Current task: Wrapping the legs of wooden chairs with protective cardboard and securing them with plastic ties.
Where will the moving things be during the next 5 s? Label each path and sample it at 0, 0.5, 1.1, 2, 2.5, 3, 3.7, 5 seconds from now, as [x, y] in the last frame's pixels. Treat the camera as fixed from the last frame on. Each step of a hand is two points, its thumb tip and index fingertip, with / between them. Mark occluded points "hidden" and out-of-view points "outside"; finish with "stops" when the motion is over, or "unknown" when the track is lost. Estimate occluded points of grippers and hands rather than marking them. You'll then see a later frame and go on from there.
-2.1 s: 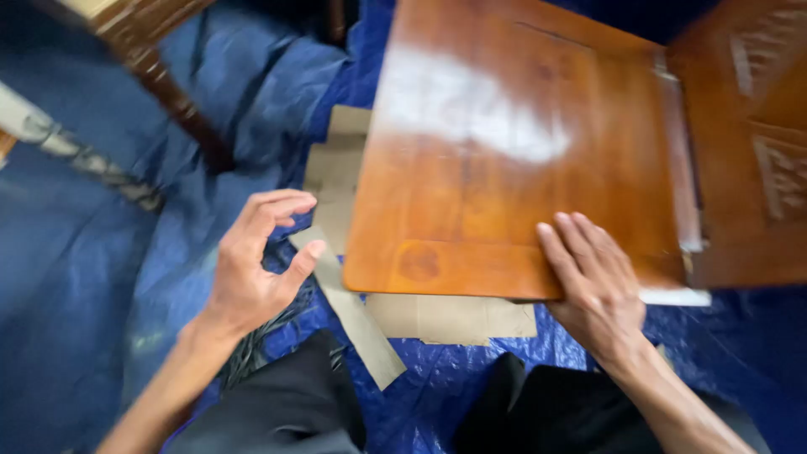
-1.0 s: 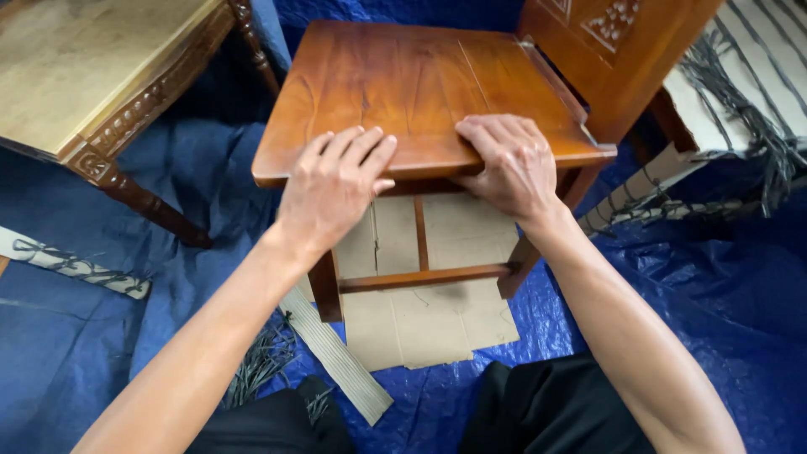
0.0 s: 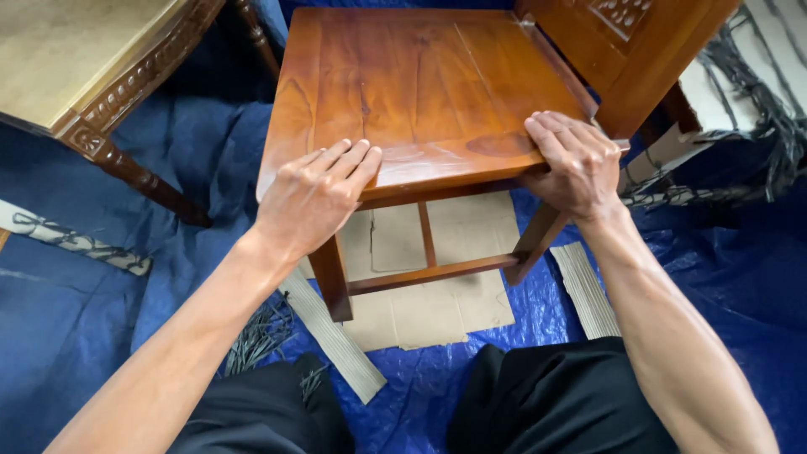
glossy wooden chair: [441, 132] [448, 125] [435, 103] [432, 95] [433, 94] [429, 102] [428, 137] [432, 134]
left hand: [355, 183]/[370, 150] [362, 112]/[374, 77] [342, 73]/outside [334, 26]/outside [336, 7]/outside [318, 71]/outside [333, 240]/[301, 209] [322, 245]/[299, 213]
right hand: [529, 158]/[532, 124] [522, 106]/[547, 74] [518, 37]/[549, 13] unknown

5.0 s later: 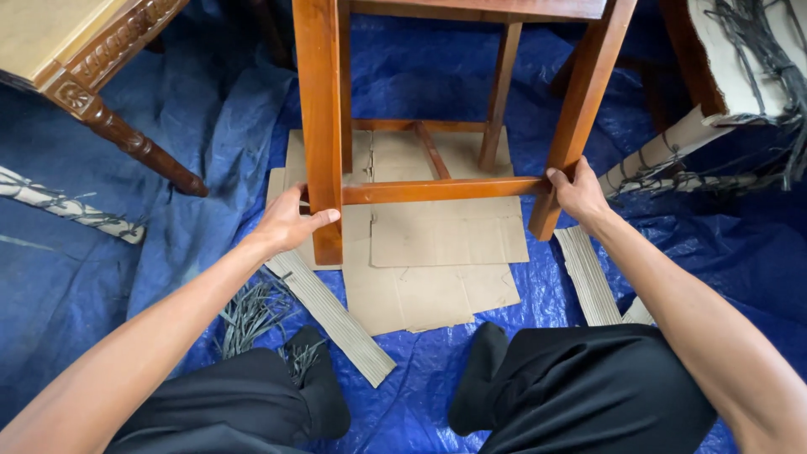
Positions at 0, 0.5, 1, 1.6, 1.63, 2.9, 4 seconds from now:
glossy wooden chair: [448, 113] [447, 113] [446, 113] [441, 126] [440, 126] [389, 145] [389, 145]
narrow corrugated cardboard strip: [329, 314] [329, 314] [329, 314] [329, 314] [329, 314] [357, 301] [503, 287]
left hand: [337, 215]/[315, 185] [335, 211]/[314, 181] [334, 209]/[314, 180] [334, 206]/[313, 176] [332, 207]/[312, 177] [365, 318]/[365, 310] [427, 356]/[428, 345]
right hand: [551, 170]/[557, 161] [550, 169]/[557, 161] [550, 168]/[561, 159] [554, 163]/[574, 162] [555, 164]/[574, 162] [706, 352]/[696, 354] [560, 393]/[573, 392]

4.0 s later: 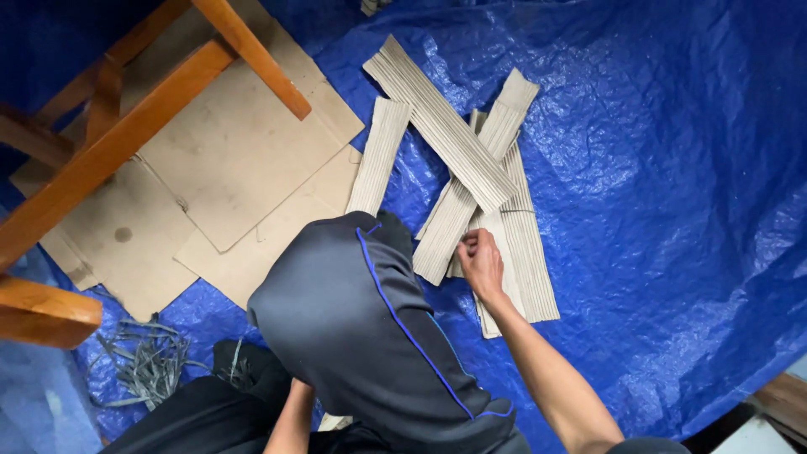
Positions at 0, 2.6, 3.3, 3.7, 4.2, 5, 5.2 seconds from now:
wide corrugated cardboard strip: [507, 252] hidden outside outside outside outside outside
left hand: [337, 306]/[333, 294] outside/[58, 421] outside outside outside outside outside
right hand: [460, 243]/[470, 233] [431, 257]/[413, 221] [146, 395]/[152, 383] outside outside outside outside

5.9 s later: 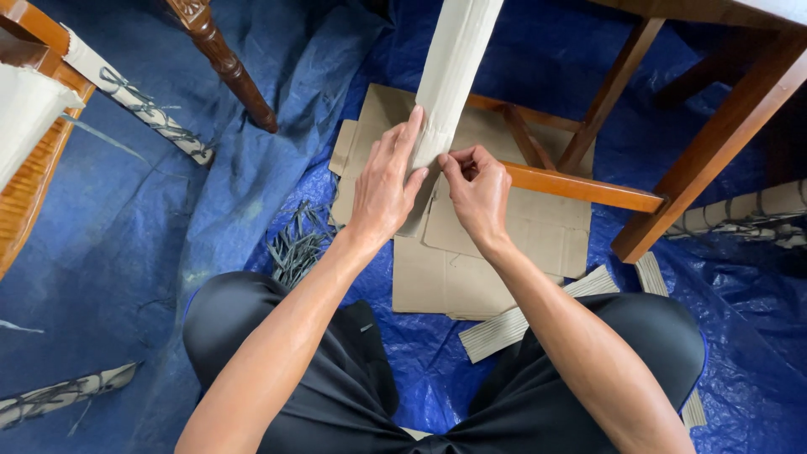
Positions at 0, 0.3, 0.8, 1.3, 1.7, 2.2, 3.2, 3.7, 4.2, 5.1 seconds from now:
wide corrugated cardboard strip: [443, 101] [442, 103] [438, 116] [431, 136] [428, 137] [428, 140] [439, 125] [434, 123] [430, 125] [433, 113]
grey plastic tie: hidden hidden hidden hidden hidden [323, 256] [367, 180] [413, 168] [428, 172] [412, 187]
left hand: [422, 173]/[416, 105] [421, 174]/[414, 112] [398, 178]/[405, 123] [351, 264]/[347, 251] [347, 275]/[343, 261] [330, 250]/[326, 248] [360, 148]/[376, 156] [393, 147]/[414, 159] [383, 149]/[404, 156] [392, 155]/[406, 166]
right hand: [443, 154]/[448, 163] [442, 156]/[450, 160] [424, 190]/[409, 155] [418, 195]/[402, 154] [420, 200]/[400, 157] [420, 201]/[401, 157] [429, 196]/[410, 157] [422, 189]/[431, 177] [463, 182]/[462, 200] [408, 166]/[413, 152]

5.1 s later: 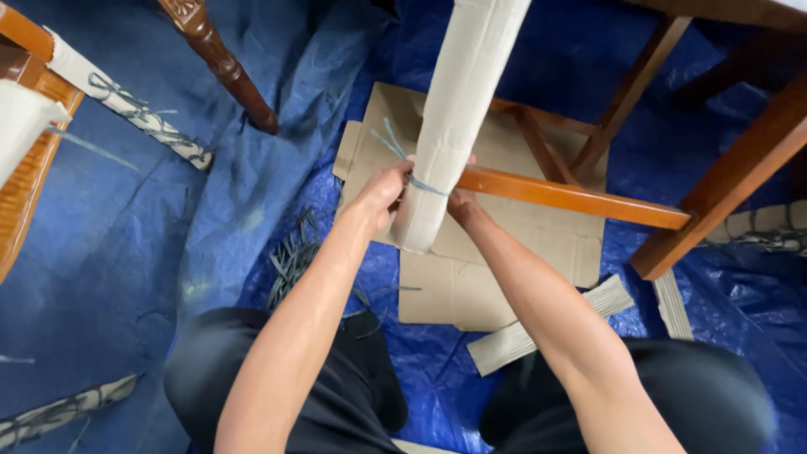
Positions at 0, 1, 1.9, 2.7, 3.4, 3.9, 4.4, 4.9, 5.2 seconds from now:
grey plastic tie: [429, 188] [440, 201] [431, 198] [430, 180] [452, 196] [451, 193] [444, 195] stops
left hand: [409, 154]/[422, 165] [423, 155]/[434, 169] [391, 151]/[396, 150] [384, 168]/[386, 157] [420, 203]/[422, 185] [449, 201]/[457, 190] [436, 202]/[433, 193] [475, 241]/[474, 233] [481, 234]/[480, 225]
right hand: [424, 165]/[430, 150] [429, 155]/[430, 162] [456, 162]/[442, 157] [481, 179]/[474, 179] [490, 218]/[488, 217] [468, 209]/[467, 197] [467, 206]/[463, 193] [447, 217]/[444, 195] [444, 216]/[441, 201]

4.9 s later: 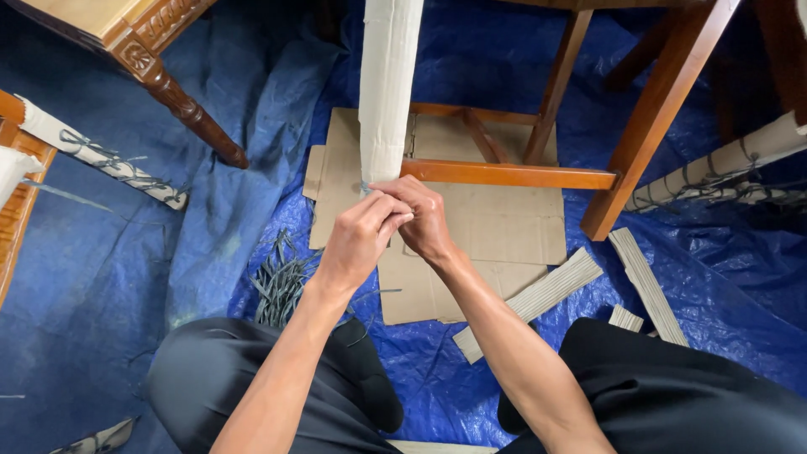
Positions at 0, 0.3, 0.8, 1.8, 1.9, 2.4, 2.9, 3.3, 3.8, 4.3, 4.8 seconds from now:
grey plastic tie: [369, 190] [372, 186] [382, 191] [382, 193] [381, 195] [382, 183] stops
left hand: [404, 218]/[401, 210] [406, 210]/[402, 202] [377, 202]/[377, 179] [369, 196]/[376, 180] [370, 200]/[376, 186] [381, 182]/[371, 191] [378, 180]/[378, 185] [362, 172]/[359, 177] [363, 173]/[362, 177] [372, 187]/[369, 177] [381, 185]/[377, 180]
right hand: [384, 204]/[376, 185] [380, 204]/[374, 191] [384, 192]/[378, 187] [385, 189]/[382, 189] [384, 191]/[382, 190] [387, 187]/[391, 181] [386, 189]/[389, 184] [389, 195]/[394, 191] [400, 198]/[404, 198] [397, 184]/[403, 183] [392, 181]/[393, 174]

